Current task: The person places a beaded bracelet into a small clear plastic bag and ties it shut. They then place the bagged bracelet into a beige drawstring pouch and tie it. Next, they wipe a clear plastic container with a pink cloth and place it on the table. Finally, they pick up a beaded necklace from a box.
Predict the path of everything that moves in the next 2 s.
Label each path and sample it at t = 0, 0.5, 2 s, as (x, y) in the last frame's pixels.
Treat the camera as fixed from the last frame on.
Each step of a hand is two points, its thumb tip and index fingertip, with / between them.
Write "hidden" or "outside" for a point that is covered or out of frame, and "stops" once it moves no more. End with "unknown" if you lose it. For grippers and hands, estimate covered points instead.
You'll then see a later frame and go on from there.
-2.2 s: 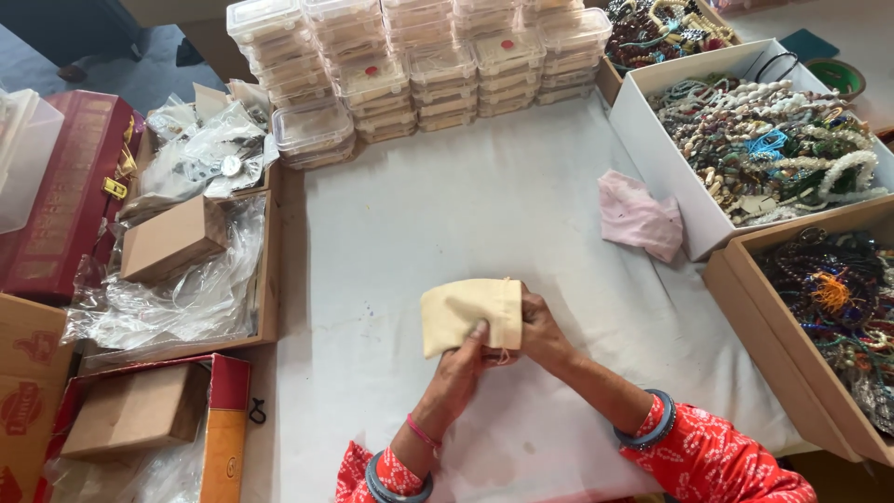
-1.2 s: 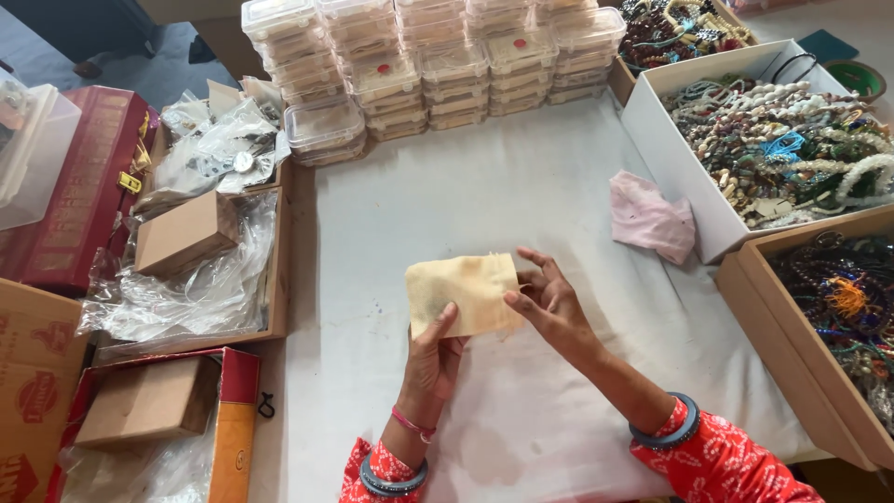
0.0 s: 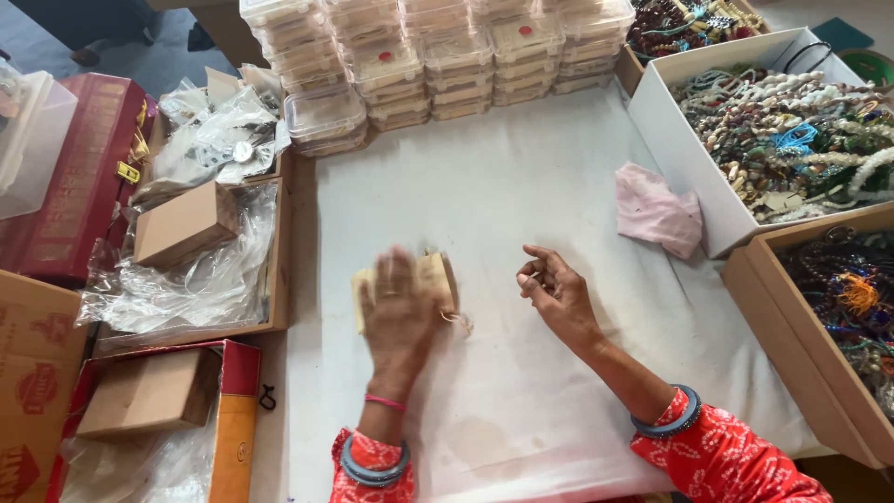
left hand: (429, 283)/(388, 249) (464, 306)/(430, 263) (426, 293)/(426, 287)
right hand: (522, 277)/(525, 247) (515, 284)/(514, 263) (508, 299)/(505, 289)

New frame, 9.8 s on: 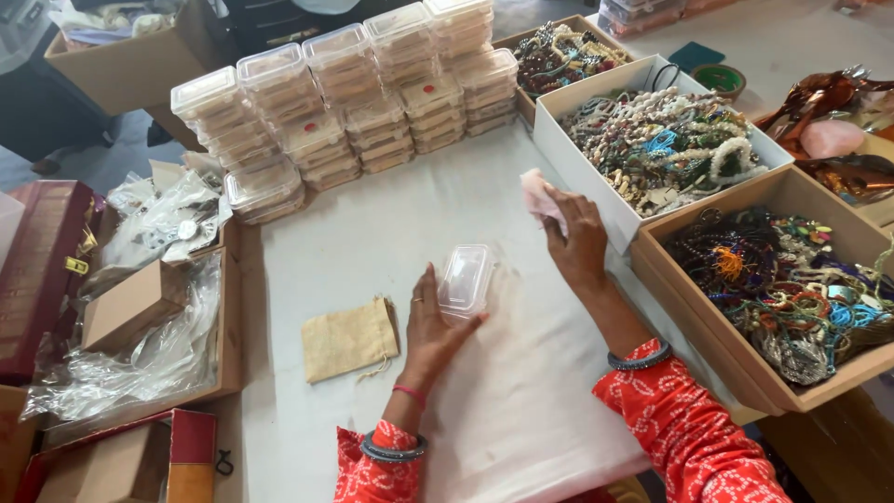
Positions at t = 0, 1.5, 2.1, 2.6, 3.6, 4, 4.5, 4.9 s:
pink cloth: (542, 200) (445, 293) (481, 241) (479, 273) (450, 289) (466, 265) (472, 263) (479, 269)
clear hinged plastic container: (467, 279) (458, 283) (453, 287) (427, 287) (464, 325) (463, 310) stops
left hand: (484, 314)/(425, 264) (477, 323)/(417, 264) (471, 305)/(425, 269) (366, 288)/(409, 276) (416, 286)/(453, 274) (423, 289)/(437, 264) (426, 289)/(437, 264) (442, 286)/(447, 272)
right hand: (543, 219)/(545, 189) (447, 301)/(440, 276) (478, 249)/(479, 238) (483, 268)/(480, 254) (461, 298)/(449, 273) (479, 275)/(464, 266) (480, 273)/(465, 263) (486, 269)/(471, 252)

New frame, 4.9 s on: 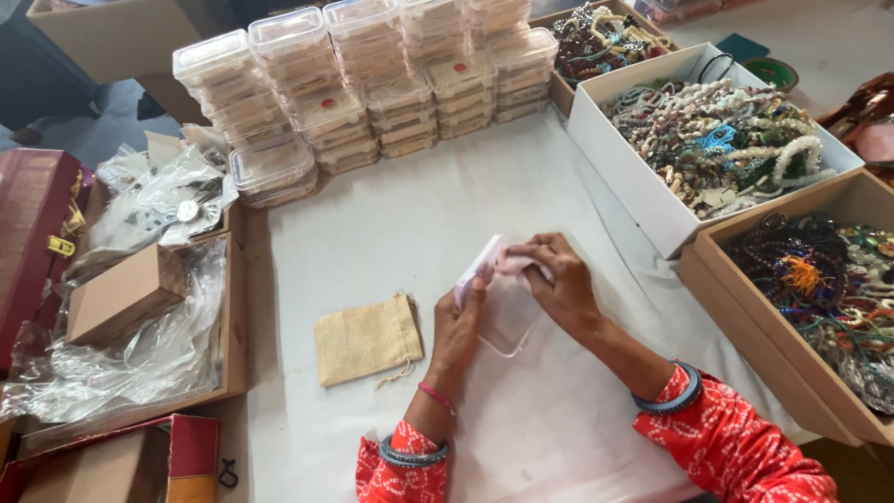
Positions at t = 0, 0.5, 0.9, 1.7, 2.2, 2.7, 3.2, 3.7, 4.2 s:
pink cloth: (522, 265) (504, 269) (507, 272) (510, 262) (505, 277) (504, 261) (539, 281) (515, 274) (528, 258)
clear hinged plastic container: (500, 302) (486, 284) (480, 281) (485, 282) (490, 285) (476, 291) (480, 292) (488, 304) (457, 283)
left hand: (481, 282)/(483, 267) (470, 282)/(470, 256) (462, 283)/(469, 257) (476, 289)/(475, 256) (483, 293)/(481, 260) (446, 279)/(457, 257) (451, 283)/(461, 259) (464, 284)/(474, 266) (428, 278)/(433, 256)
right hand: (528, 266)/(515, 247) (506, 285)/(483, 271) (513, 288)/(504, 272) (513, 276)/(483, 264) (509, 292)/(493, 284) (520, 271)/(495, 255) (539, 282)/(535, 271) (509, 282)/(509, 269) (531, 277)/(529, 253)

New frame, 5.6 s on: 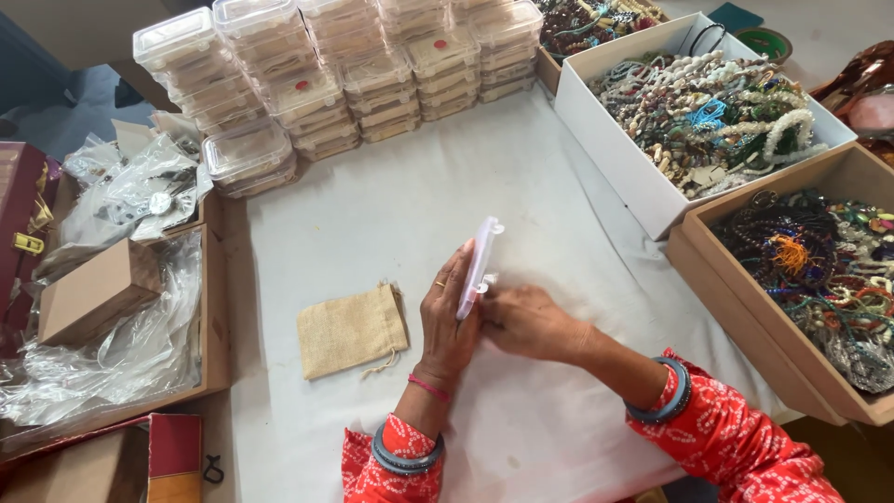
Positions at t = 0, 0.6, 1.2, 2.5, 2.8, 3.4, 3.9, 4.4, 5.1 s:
pink cloth: (490, 284) (496, 253) (498, 276) (492, 331) (510, 272) (484, 338) (505, 257) (484, 277) (479, 272)
clear hinged plastic container: (482, 275) (466, 284) (428, 279) (480, 301) (459, 279) (454, 264) (464, 267) (462, 261) (476, 254)
left hand: (475, 284)/(468, 242) (434, 276)/(446, 244) (369, 275)/(392, 244) (441, 269)/(467, 242) (429, 261)/(463, 244) (412, 264)/(438, 242) (442, 264)/(459, 251) (434, 265)/(450, 253) (451, 263)/(477, 252)
right hand: (483, 320)/(479, 316) (487, 266)/(489, 239) (503, 259)/(490, 249) (495, 298)/(476, 297) (518, 266)/(507, 247) (477, 329)/(464, 313) (516, 264)/(508, 226) (488, 302)/(459, 297) (491, 307)/(460, 303)

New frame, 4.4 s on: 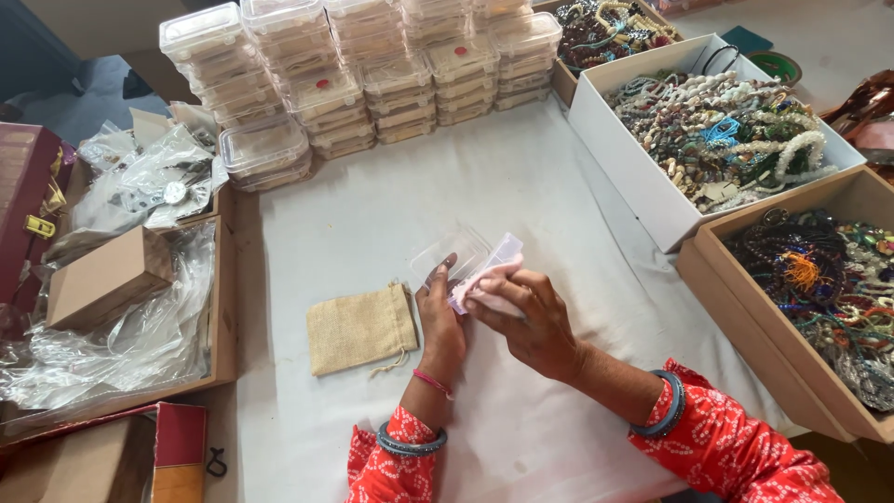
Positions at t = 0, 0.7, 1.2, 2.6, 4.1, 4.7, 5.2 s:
pink cloth: (492, 281) (488, 276) (478, 285) (579, 219) (509, 277) (504, 288) (506, 291)
clear hinged plastic container: (468, 265) (482, 259) (495, 259) (494, 273) (496, 285) stops
left hand: (440, 268)/(456, 257) (458, 267)/(483, 256) (471, 267)/(486, 259) (473, 282)/(458, 250) (479, 270)/(494, 262) (465, 275)/(491, 256) (473, 274)/(493, 255)
right hand: (494, 306)/(467, 300) (498, 311)/(468, 306) (494, 320)/(461, 311) (583, 227)/(571, 198) (520, 280)/(504, 254) stops

